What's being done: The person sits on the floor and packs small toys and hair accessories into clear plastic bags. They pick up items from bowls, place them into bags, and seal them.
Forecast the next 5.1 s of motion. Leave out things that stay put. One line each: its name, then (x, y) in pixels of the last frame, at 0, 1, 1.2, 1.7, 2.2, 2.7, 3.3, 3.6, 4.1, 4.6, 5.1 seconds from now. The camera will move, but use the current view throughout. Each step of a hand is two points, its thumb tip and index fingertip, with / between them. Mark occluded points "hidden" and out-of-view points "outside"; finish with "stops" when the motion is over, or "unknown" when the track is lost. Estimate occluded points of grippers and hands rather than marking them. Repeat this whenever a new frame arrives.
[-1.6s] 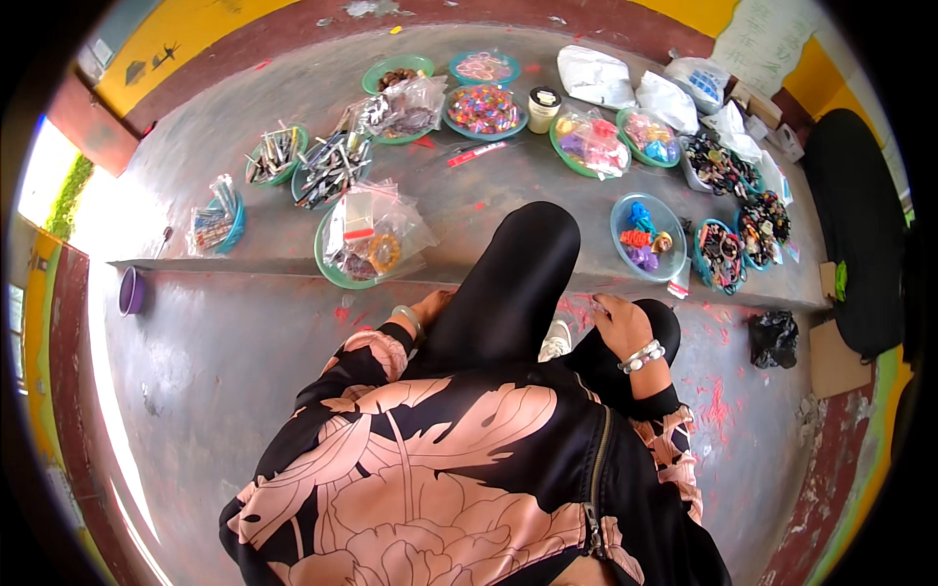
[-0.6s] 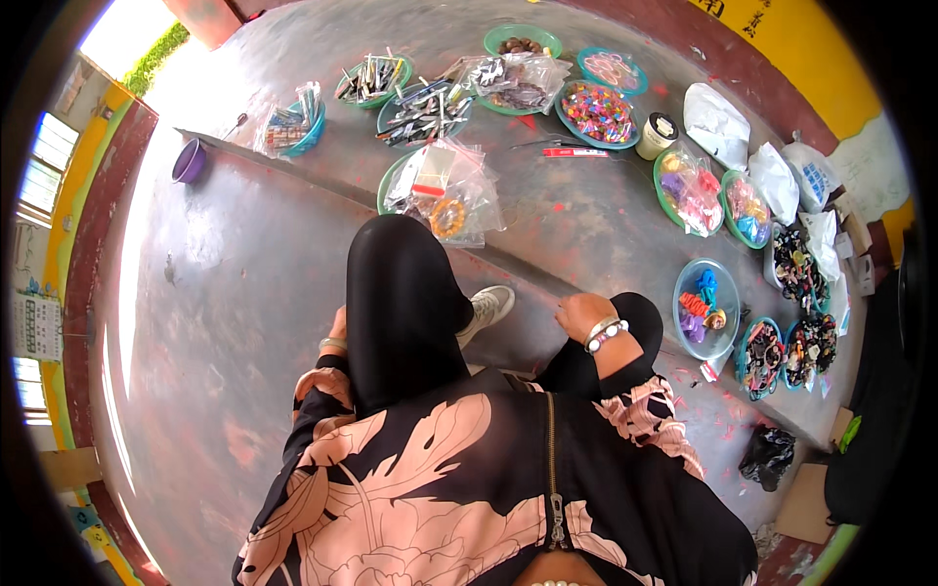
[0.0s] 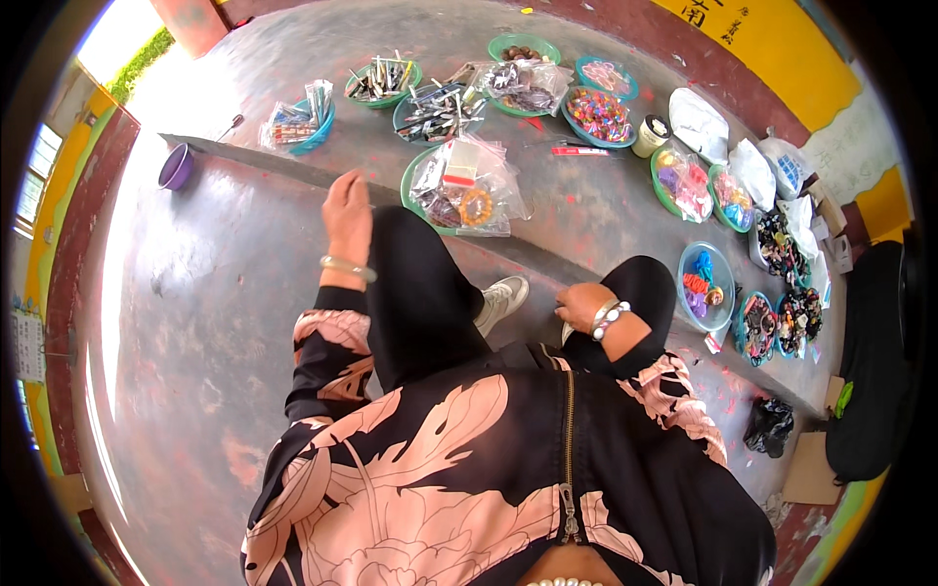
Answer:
green plastic bowl: (447, 190) (457, 203) (418, 209) (502, 216) (565, 238) (579, 235) (584, 223) stops
white packet with red stripe: (462, 163) (469, 176) (431, 182) (523, 193) (594, 215) (605, 204) (653, 205) (689, 265) (715, 299) stops
clear bags of dark brown beads: (446, 195) (455, 210) (416, 218) (500, 219) (564, 229) (575, 227) (585, 219) stops
bagged amber bead bracelet: (475, 207) (484, 222) (448, 229) (536, 243) hidden hidden (617, 240) stops
left hand: (358, 178)/(359, 174) (409, 199)/(409, 200) (391, 202)/(392, 198) (462, 218)/(460, 207) (532, 242)/(526, 231) (544, 245)/(536, 238) (550, 234)/(548, 225) (551, 233)/(552, 229) (552, 232)/(552, 229) (551, 228)/(550, 226) (551, 183)/(552, 181)
right hand: (560, 312)/(566, 306) (561, 322)/(569, 320) (555, 320)/(562, 318) (545, 315)/(550, 313) (589, 238)/(592, 227) (600, 213)/(616, 216) (656, 212)/(651, 214) (685, 272)/(681, 272) (712, 321)/(708, 322) (697, 239)/(694, 232) (654, 209)/(661, 214)

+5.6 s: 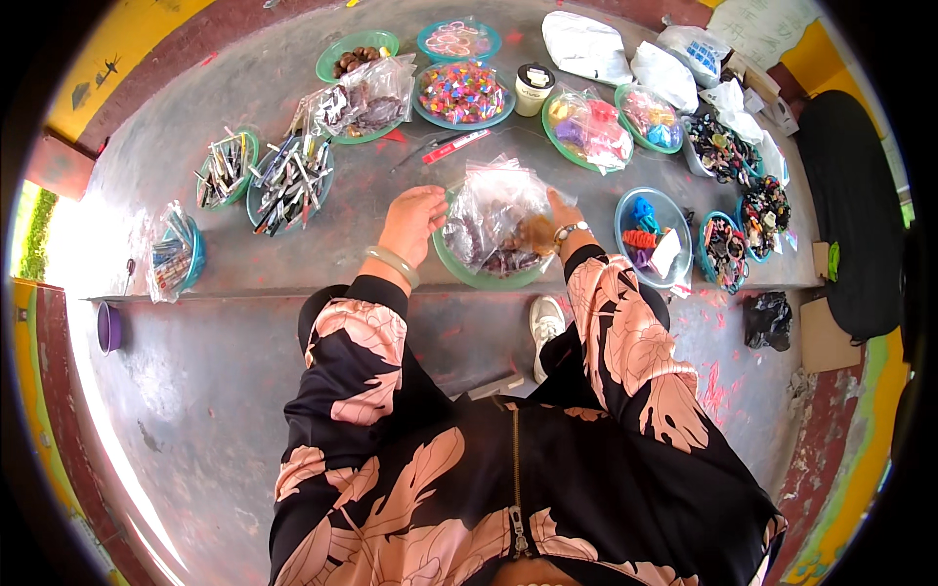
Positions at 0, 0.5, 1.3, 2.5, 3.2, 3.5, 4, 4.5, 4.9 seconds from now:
green plastic bowl: (491, 234) (491, 234) (491, 234) (491, 234) (477, 232) (466, 231) (413, 238) stops
clear bags of dark brown beads: (494, 223) (479, 219) (475, 227) (492, 220) (580, 174) (581, 182) (533, 207) (523, 199) (523, 199)
bagged amber bead bracelet: (538, 234) (515, 220) hidden hidden (609, 208) (605, 212) (559, 239) (554, 265) (554, 265)
clear bags of dark red bracelets: hidden hidden hidden hidden (488, 230) (477, 228) (426, 234) stops
left hand: (431, 195)/(437, 192) (430, 199)/(425, 204) (452, 204)/(452, 200) (483, 198)/(487, 185) (425, 241)/(414, 244) (406, 271)/(405, 266) (370, 263)/(370, 263) (349, 218)/(342, 209) (329, 201)/(331, 192)
right hand: (537, 189)/(561, 208) (491, 184)/(526, 169) (469, 206)/(475, 187) (491, 204)/(486, 186) (608, 160)/(613, 154) (609, 157)/(604, 162) (575, 190)/(585, 200) (509, 163)/(531, 139) (516, 162)/(515, 160)

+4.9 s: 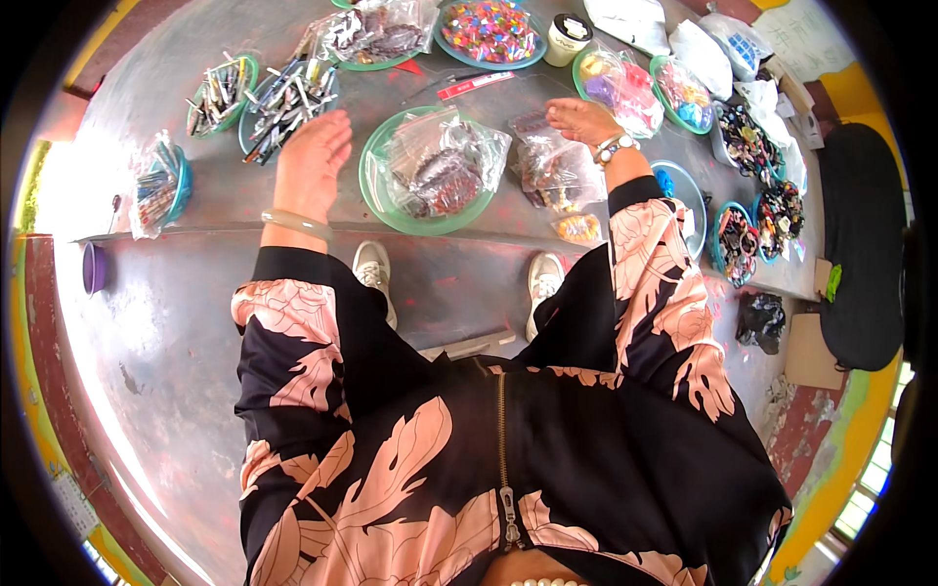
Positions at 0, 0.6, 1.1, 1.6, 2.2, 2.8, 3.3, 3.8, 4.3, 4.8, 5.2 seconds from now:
clear bags of dark red bracelets: (441, 167) (430, 168) (425, 171) (416, 175) (421, 177) (421, 173) (419, 178) (431, 164) (496, 123) (561, 130) (529, 128)
small clear zip bag: hidden hidden hidden hidden hidden hidden hidden hidden (404, 151) (407, 143) (405, 119)
left hand: (335, 124)/(338, 115) (331, 107)/(335, 106) (318, 118)/(327, 112) (319, 122)/(327, 111) (314, 122)/(323, 112) (317, 115)/(326, 108) (312, 123)/(321, 113) (372, 135)/(370, 132) (429, 171)/(401, 169) (414, 156)/(409, 160) (412, 112)/(410, 109)
right hand: (548, 110)/(545, 108) (449, 137)/(466, 112) (432, 140)/(440, 119) (431, 145)/(432, 141) (426, 162)/(431, 150) (431, 152)/(434, 131) (423, 161)/(419, 154) (450, 136)/(448, 125) (553, 95)/(555, 95) (611, 151)/(614, 153) (579, 133)/(587, 140)

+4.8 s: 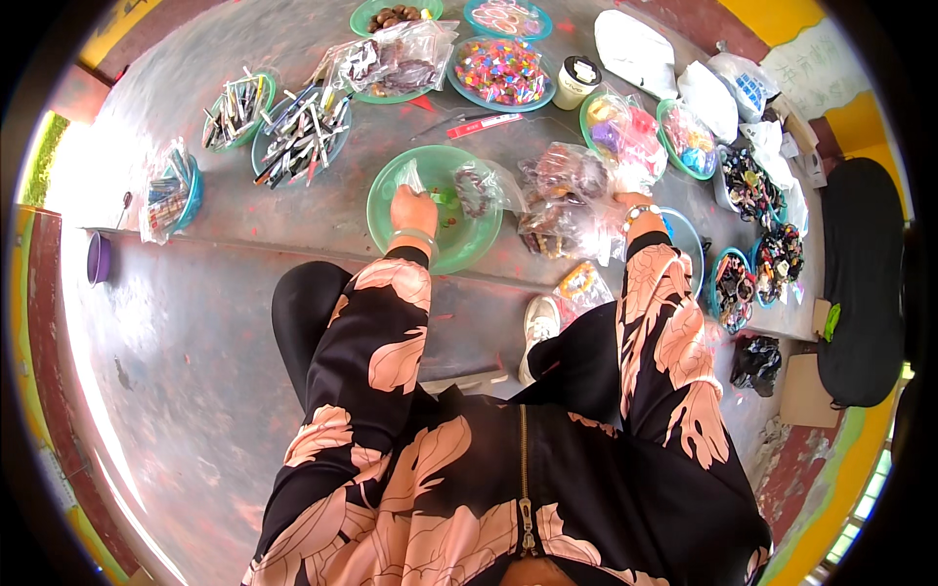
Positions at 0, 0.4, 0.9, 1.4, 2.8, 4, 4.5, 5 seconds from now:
clear bags of dark red bracelets: (564, 176) (533, 174) (571, 175) stops
small clear zip bag: (413, 180) (412, 159) (448, 155) (445, 196) (436, 171) (439, 164) (423, 151) (410, 139)
red bead bracelet: hidden (433, 191) (473, 183) (479, 198) (415, 225) stops
left hand: (420, 193)/(414, 197) (419, 153)/(418, 149) (400, 148)/(413, 153) (398, 183)/(396, 176) (392, 144)/(402, 143) (397, 140)/(408, 143) (397, 144)/(399, 151) (372, 134)/(379, 137)
right hand: (613, 197)/(616, 198) (582, 177)/(590, 184) (516, 175)/(518, 167) (482, 189)/(486, 191) (479, 150)/(476, 151) (488, 137)/(484, 140) (498, 150)/(502, 150) (467, 207)/(465, 203)

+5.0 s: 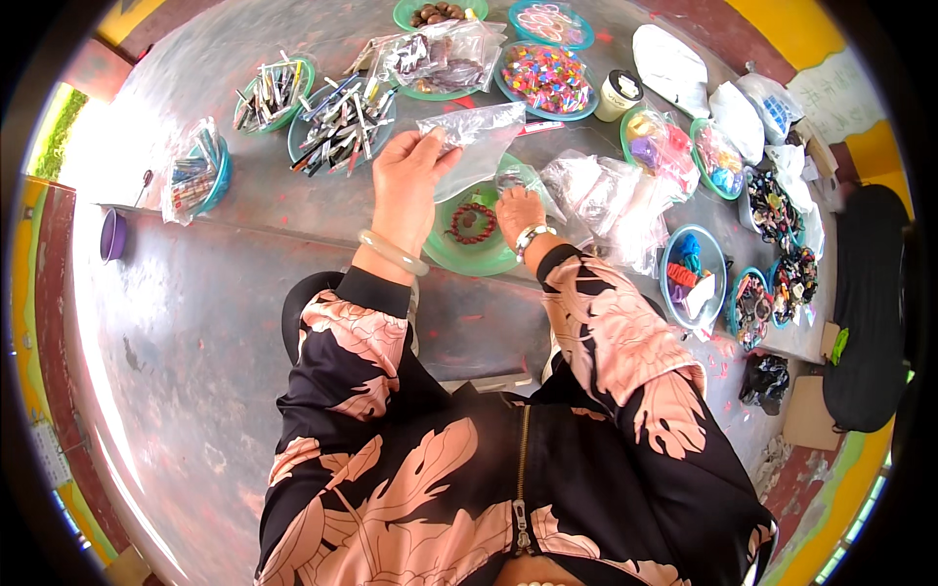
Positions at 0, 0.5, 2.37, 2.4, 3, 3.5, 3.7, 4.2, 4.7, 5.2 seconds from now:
small clear zip bag: (473, 144) (476, 146) (493, 182) (494, 182) (496, 179) (495, 165) (497, 168) (497, 167) (498, 166) (509, 195)
small clear zip bag: (525, 183) (502, 184) (507, 185) (509, 184) (514, 181) (517, 167) (518, 169) (514, 168) (518, 166) (511, 196)
red bead bracelet: (510, 185) hidden (505, 236) stops
left hand: (436, 134)/(443, 137) (442, 132)/(448, 138) (447, 127)/(482, 143) (452, 129)/(483, 143) (451, 138)/(465, 142) (443, 135)/(459, 137) (443, 135)/(457, 135) (458, 140)/(464, 137) (450, 138)/(463, 139) (515, 183)/(510, 175)
right hand: (507, 213)/(505, 209) (497, 208)/(500, 198) (519, 151)/(515, 150) (521, 150)/(516, 149) (541, 131)/(536, 132) (545, 126)/(540, 130) (544, 125)/(540, 129) (537, 128)/(533, 129) (540, 129)/(538, 112) (521, 182)/(520, 172)

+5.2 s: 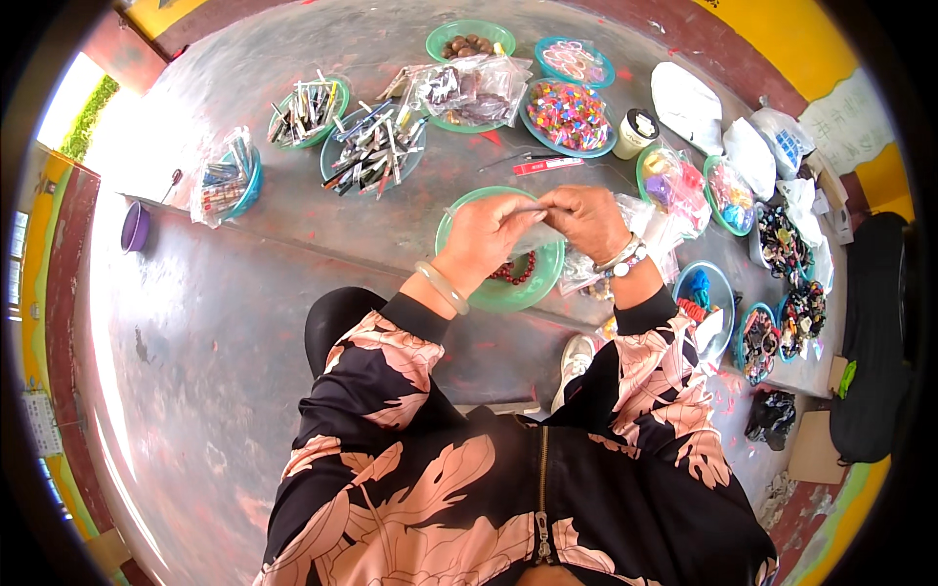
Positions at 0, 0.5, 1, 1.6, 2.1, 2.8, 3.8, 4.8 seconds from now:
small clear zip bag: (531, 227) (534, 240) (539, 257) (521, 243) (521, 255) (498, 282) (505, 273) (444, 237)
small clear zip bag: (535, 229) (580, 212) (542, 258) (523, 244) (524, 255) (502, 283) (511, 273) (447, 237)
clear zip bag with reddish bracelet: hidden hidden hidden hidden (606, 217) (621, 196) (575, 192) (525, 242)
left hand: (536, 216)/(532, 208) (503, 233)/(500, 222) (534, 224)/(537, 206) (517, 204)/(518, 209) (515, 192)/(510, 224) (527, 214)/(518, 234) (524, 206)/(530, 201) (507, 233)/(502, 232)
right hand: (542, 215)/(542, 206) (615, 181)/(613, 179) (549, 220)/(547, 215) (624, 196)/(624, 203) (604, 199)/(609, 206) (636, 160)/(627, 159) (622, 152)/(602, 142) (545, 226)/(544, 224)

